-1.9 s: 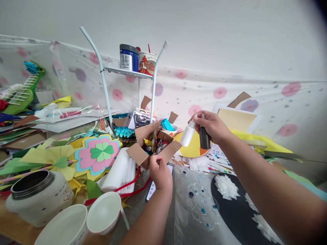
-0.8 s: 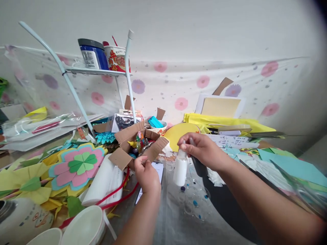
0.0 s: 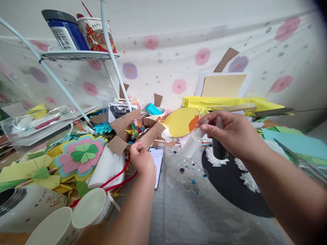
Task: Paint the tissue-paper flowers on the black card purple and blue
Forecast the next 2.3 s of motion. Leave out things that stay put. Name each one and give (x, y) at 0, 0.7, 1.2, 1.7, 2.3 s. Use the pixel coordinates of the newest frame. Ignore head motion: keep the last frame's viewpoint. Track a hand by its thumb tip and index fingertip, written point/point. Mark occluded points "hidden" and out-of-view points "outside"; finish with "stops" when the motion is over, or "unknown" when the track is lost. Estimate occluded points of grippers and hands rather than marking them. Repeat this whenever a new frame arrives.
white paint squeeze bottle: (191, 146) (172, 142) (177, 150) (191, 163) (160, 147)
dark grey paint squeeze bottle: (220, 147) (195, 142) (201, 150) (218, 165) (208, 156)
translucent nozzle cap with grey residue: (219, 123) (192, 120) (199, 128) (216, 138) (212, 139)
translucent nozzle cap with white residue: (200, 131) (179, 128) (184, 136) (198, 147) (157, 131)
left hand: (142, 141)/(138, 140) (150, 146)/(146, 145) (146, 143)/(142, 142) (148, 143)/(144, 141) (173, 143)/(168, 144)
right hand: (197, 125)/(199, 125) (174, 124)/(178, 124) (181, 131)/(183, 131) (196, 138)/(196, 137) (207, 126)/(201, 127)

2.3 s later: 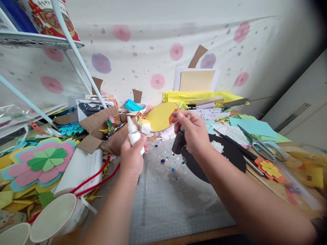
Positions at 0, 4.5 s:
right hand: (176, 115)/(173, 117) (92, 125)/(93, 124)

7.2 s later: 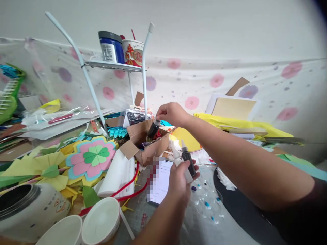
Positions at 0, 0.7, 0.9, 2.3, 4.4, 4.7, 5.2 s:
white paint squeeze bottle: (184, 170) (179, 165) (178, 165) (197, 175) (190, 179) (186, 173) (186, 174)
dark grey paint squeeze bottle: (189, 163) (183, 159) (179, 158) (207, 168) (193, 176) (189, 168) (190, 170)
dark purple paint squeeze bottle: (153, 129) (146, 138) (144, 142) hidden (158, 151) stops
translucent nozzle cap with grey residue: (183, 146) hidden hidden (209, 150) hidden hidden hidden
translucent nozzle cap with white residue: (175, 153) (171, 151) hidden (196, 154) hidden hidden hidden
left hand: (188, 161)/(187, 158) (185, 156)/(182, 155) (182, 156)/(177, 153) (211, 173)/(204, 161) (184, 154)/(182, 152) (191, 159)/(185, 156) (190, 160)/(185, 157)
right hand: (161, 117)/(159, 118) (146, 128)/(146, 130) (145, 141)/(144, 140) (233, 180)/(227, 180) (162, 153)/(163, 156) (162, 147)/(160, 151) (163, 149)/(161, 153)

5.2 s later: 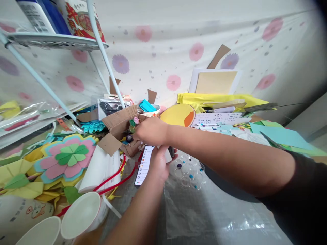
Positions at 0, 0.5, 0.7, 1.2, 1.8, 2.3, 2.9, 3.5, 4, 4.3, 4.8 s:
white paint squeeze bottle: (168, 156) (171, 159) (172, 159) (173, 161) (173, 161) (173, 161) (173, 161) (165, 154) (168, 156) (168, 156) (166, 155)
dark grey paint squeeze bottle: (172, 152) (174, 155) (175, 155) (177, 157) (176, 157) hidden hidden (167, 150) (172, 152) (171, 152) (169, 151)
left hand: (170, 142)/(167, 140) (175, 144)/(171, 142) (175, 144)/(171, 142) (177, 145)/(170, 142) (176, 144)/(169, 141) (176, 145)/(168, 140) (176, 145)/(170, 142) (171, 141)/(164, 140) (174, 143)/(168, 142) (173, 142)/(167, 141) (171, 141)/(165, 140)
right hand: (142, 137)/(142, 141) (147, 144)/(150, 147) (148, 145)/(151, 147) (151, 148)/(154, 151) (150, 146)/(153, 150) (151, 147)/(153, 151) (151, 146)/(153, 149) (146, 138)/(145, 143) stops

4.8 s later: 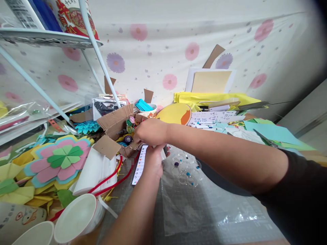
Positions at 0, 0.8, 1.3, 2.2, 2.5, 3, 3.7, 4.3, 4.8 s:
white paint squeeze bottle: (163, 154) (161, 150) (182, 157) (187, 163) (188, 165) (189, 164) (208, 181) (193, 167) (190, 168)
dark grey paint squeeze bottle: (166, 150) (166, 144) (197, 153) (200, 157) (201, 160) (202, 161) (223, 180) (207, 163) (207, 160)
translucent nozzle cap with grey residue: hidden hidden (206, 147) (212, 152) (214, 155) (215, 155) (240, 168) (218, 156) (229, 148)
translucent nozzle cap with white residue: hidden (156, 133) (184, 143) (191, 150) (193, 153) (191, 149) (210, 161) (197, 153) (187, 147)
left hand: (168, 140)/(162, 139) (170, 141)/(165, 139) (195, 161)/(192, 147) (197, 167)/(196, 151) (196, 170)/(197, 154) (200, 169)/(199, 153) (225, 201)/(224, 184) (207, 177)/(202, 163) (207, 175)/(200, 151)
right hand: (144, 139)/(144, 143) (160, 124)/(151, 118) (205, 152)/(200, 150) (201, 153)/(201, 154) (201, 158)/(202, 157) (204, 157)/(205, 157) (215, 160)/(227, 175) (211, 162)/(205, 158) (235, 155)/(229, 145)

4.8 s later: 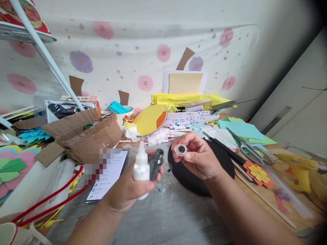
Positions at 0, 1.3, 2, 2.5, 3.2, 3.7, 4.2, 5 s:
white paint squeeze bottle: (142, 176) outside outside hidden hidden outside (108, 240) (108, 240)
dark grey paint squeeze bottle: (156, 165) (134, 219) stops
translucent nozzle cap with grey residue: (180, 150) (166, 210) (172, 213) (177, 191) stops
translucent nozzle cap with white residue: (142, 152) (120, 205) (100, 222) outside outside outside outside outside
thin wooden stick: (265, 202) (265, 202) (265, 202) (265, 202) (265, 202) (265, 202) (265, 202) (250, 181)
left hand: (156, 183)/(160, 154) (133, 223)/(124, 210) (114, 234)/(110, 221) outside outside (113, 226)/(109, 209) outside outside
right hand: (183, 157)/(183, 146) (169, 228)/(166, 210) (178, 218)/(168, 214) outside outside outside outside (266, 195)/(254, 190)

